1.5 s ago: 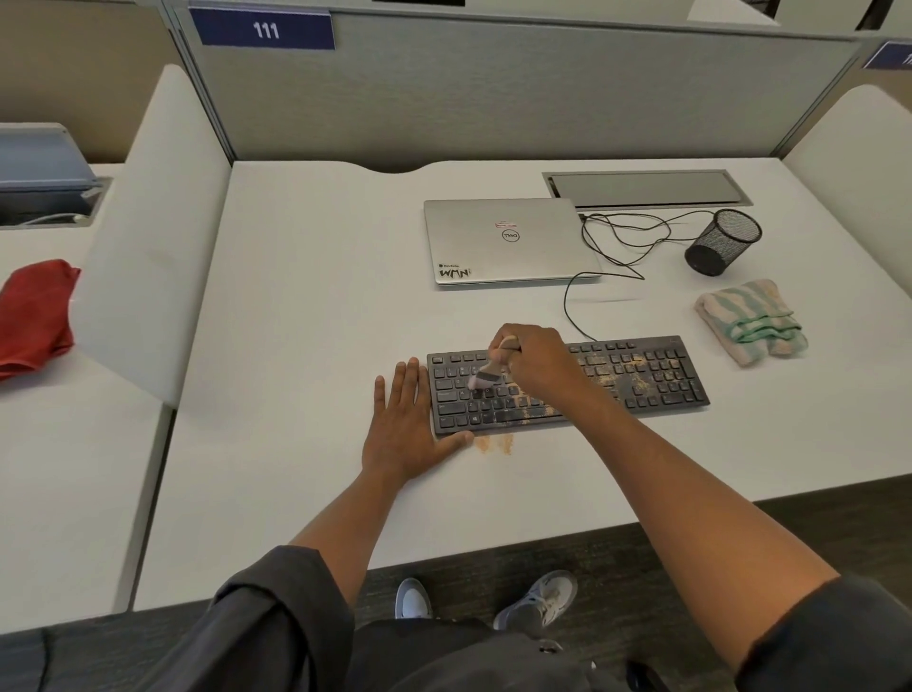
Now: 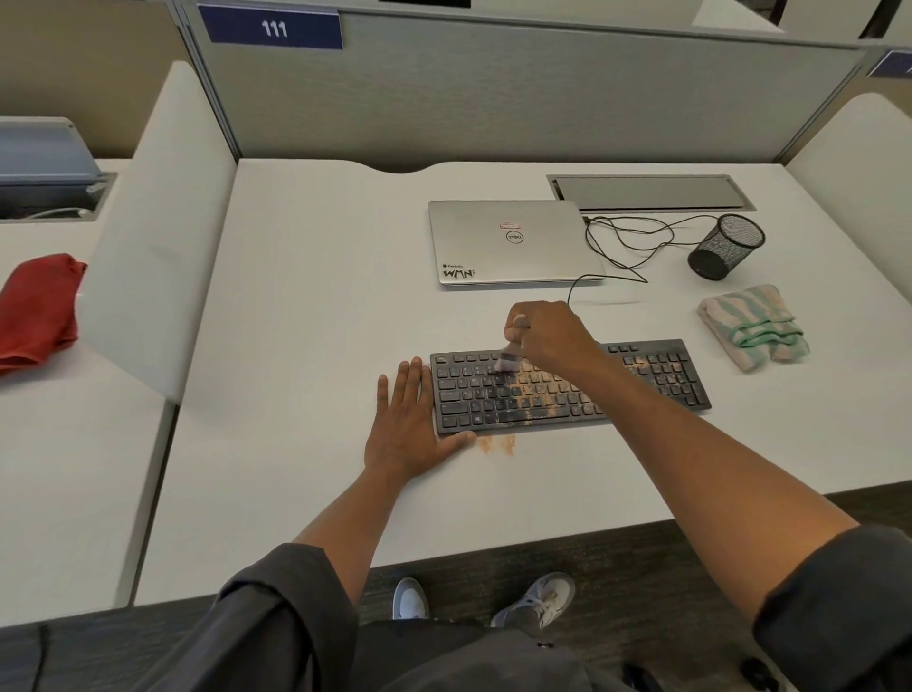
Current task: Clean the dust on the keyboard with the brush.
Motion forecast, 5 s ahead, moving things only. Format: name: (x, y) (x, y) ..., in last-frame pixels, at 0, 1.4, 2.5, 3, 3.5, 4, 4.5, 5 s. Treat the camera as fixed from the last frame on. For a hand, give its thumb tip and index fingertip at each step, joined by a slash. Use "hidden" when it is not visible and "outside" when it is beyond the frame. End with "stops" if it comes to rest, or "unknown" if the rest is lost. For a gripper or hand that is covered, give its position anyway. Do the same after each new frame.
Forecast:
small wooden-handled paintbrush: (513, 347) (520, 341) (526, 354) (521, 356) (519, 379) (515, 381) (498, 362) (494, 369)
right hand: (527, 339)/(515, 346) (528, 334)/(524, 338) (540, 323)/(540, 337) (535, 327)/(532, 341) (528, 346)/(533, 365) (524, 342)/(525, 360) (512, 331)/(507, 345) (505, 341)/(504, 357)

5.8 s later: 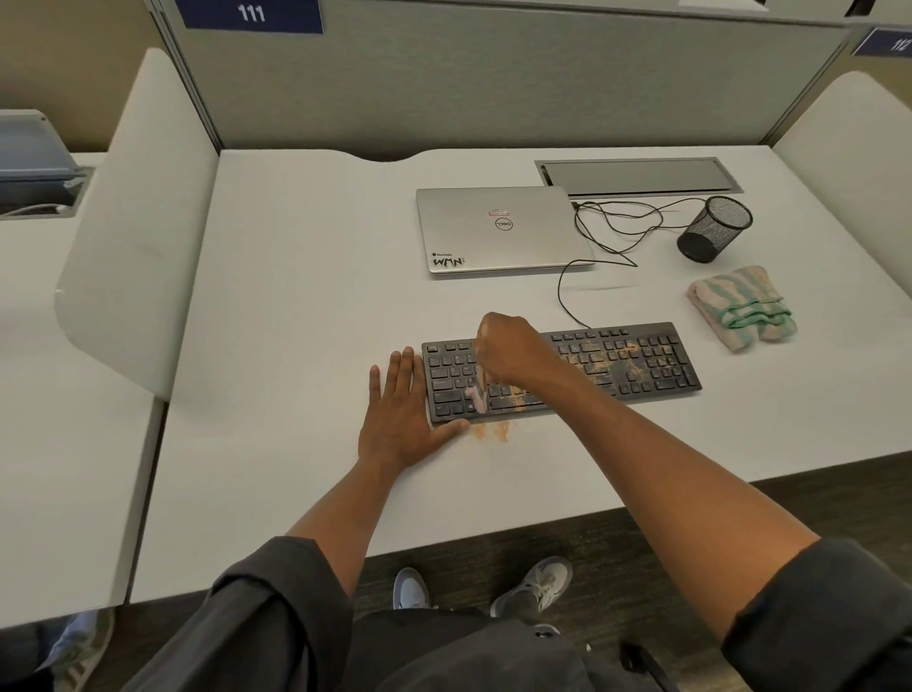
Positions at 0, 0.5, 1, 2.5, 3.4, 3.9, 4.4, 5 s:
small wooden-handled paintbrush: (480, 380) (472, 367) (483, 392) (510, 391) (494, 362) (502, 352) (516, 365) (524, 350)
right hand: (482, 339)/(482, 346) (481, 340)/(479, 352) (489, 352)/(486, 368) (525, 364)/(517, 375) (513, 356)/(497, 358) (516, 341)/(505, 347) (520, 350)/(513, 354) (528, 333)/(521, 338)

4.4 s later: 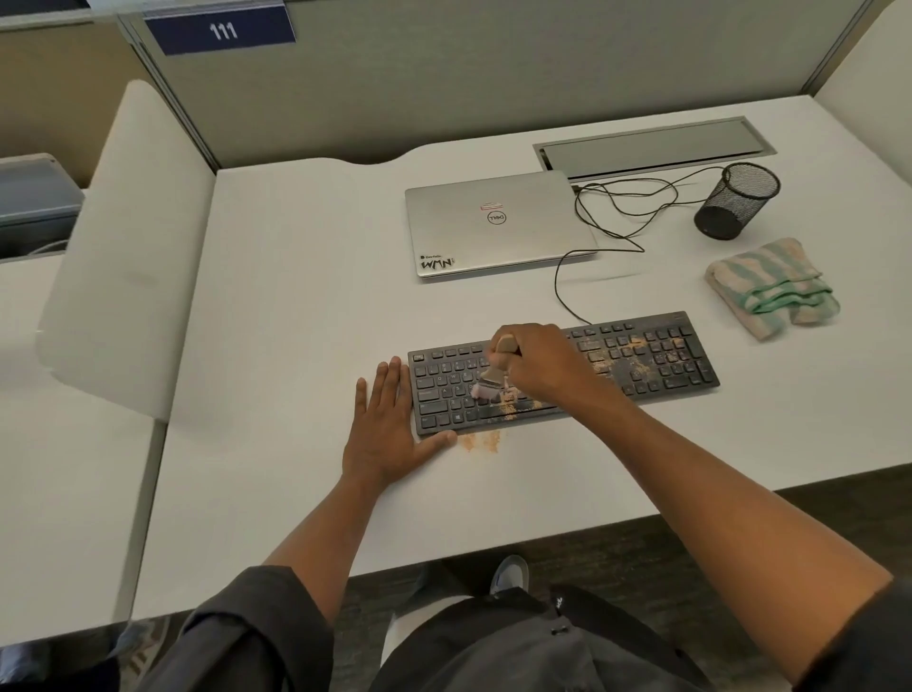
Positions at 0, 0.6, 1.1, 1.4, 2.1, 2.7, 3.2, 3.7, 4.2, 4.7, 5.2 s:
small wooden-handled paintbrush: (494, 374) (505, 356) (510, 347) (487, 347) (488, 341) (475, 349) (481, 359) (474, 342) (492, 345) (506, 348) (506, 365)
right hand: (498, 358)/(492, 362) (509, 339)/(501, 344) (518, 335)/(507, 336) (494, 318)/(489, 330) (495, 315)/(488, 329) (461, 326)/(470, 336) (483, 328)/(484, 339) (472, 320)/(474, 332) (493, 316)/(500, 330) (507, 312)/(516, 326) (504, 326)/(511, 342)

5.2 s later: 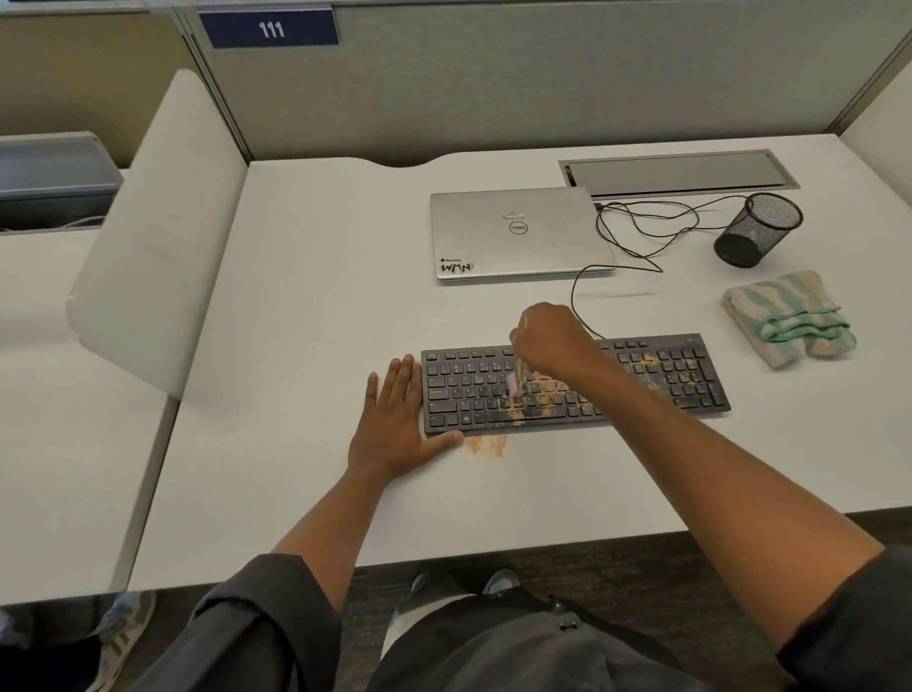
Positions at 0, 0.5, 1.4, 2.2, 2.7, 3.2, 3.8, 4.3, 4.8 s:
small wooden-handled paintbrush: (519, 370) (521, 356) (516, 385) (521, 387) (506, 391) (523, 390) (510, 379) (496, 382) (511, 401)
right hand: (520, 331)/(526, 348) (527, 328)/(530, 343) (517, 347)/(520, 361) (526, 374)/(517, 382) (510, 375)/(502, 382) (515, 371)/(514, 376) (519, 349)/(515, 363) (502, 351)/(503, 367) (521, 364)/(523, 379)

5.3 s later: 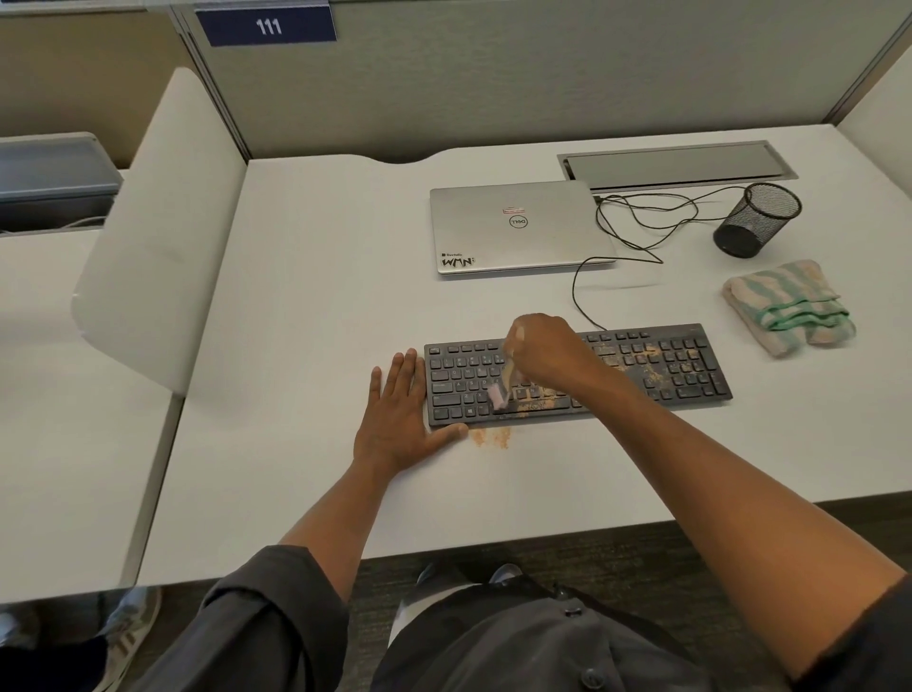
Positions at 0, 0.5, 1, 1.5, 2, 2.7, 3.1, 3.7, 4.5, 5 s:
small wooden-handled paintbrush: (507, 378) (492, 379) (490, 402) (506, 382) (514, 380) (532, 408) (531, 403) (560, 393) (533, 370) (520, 357)
right hand: (508, 339)/(510, 355) (492, 340)/(493, 355) (490, 357)/(491, 372) (509, 351)/(510, 363) (528, 365)/(519, 373) (548, 397)/(539, 403) (547, 392)/(543, 396) (573, 381)/(571, 382) (538, 341)/(535, 350) (522, 344)/(514, 347)

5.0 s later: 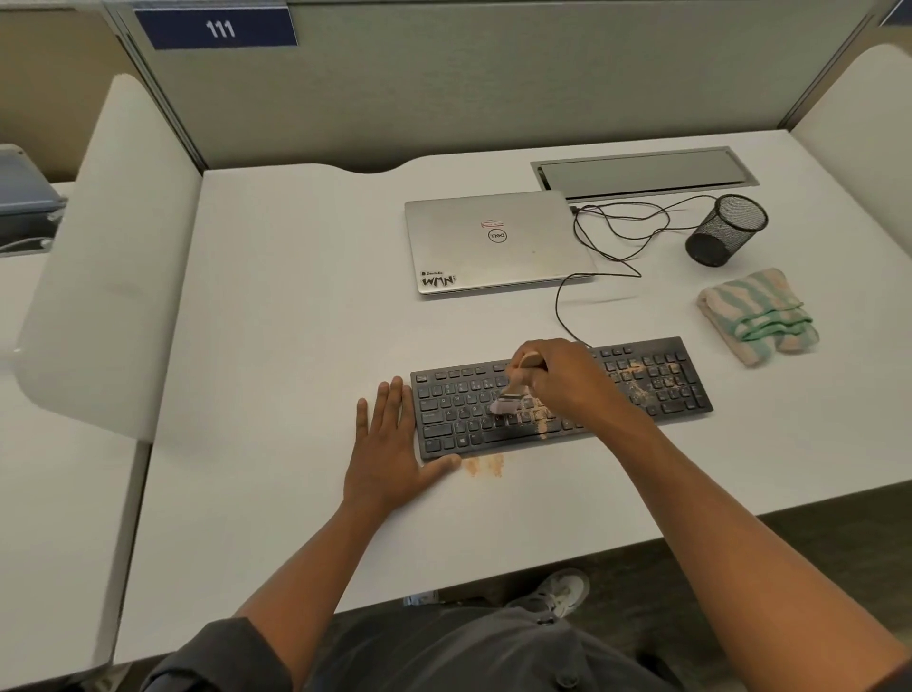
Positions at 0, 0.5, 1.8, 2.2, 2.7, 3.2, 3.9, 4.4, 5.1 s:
small wooden-handled paintbrush: (514, 391) (526, 395) (520, 392) (517, 399) (529, 399) (528, 378) (532, 370) (531, 350) (519, 384)
right hand: (516, 376)/(507, 380) (523, 380)/(528, 387) (527, 384)/(520, 387) (524, 388)/(518, 394) (537, 383)/(531, 389) (539, 371)/(530, 376) (542, 351)/(541, 353) (536, 331)/(534, 337) (522, 362)/(519, 368)

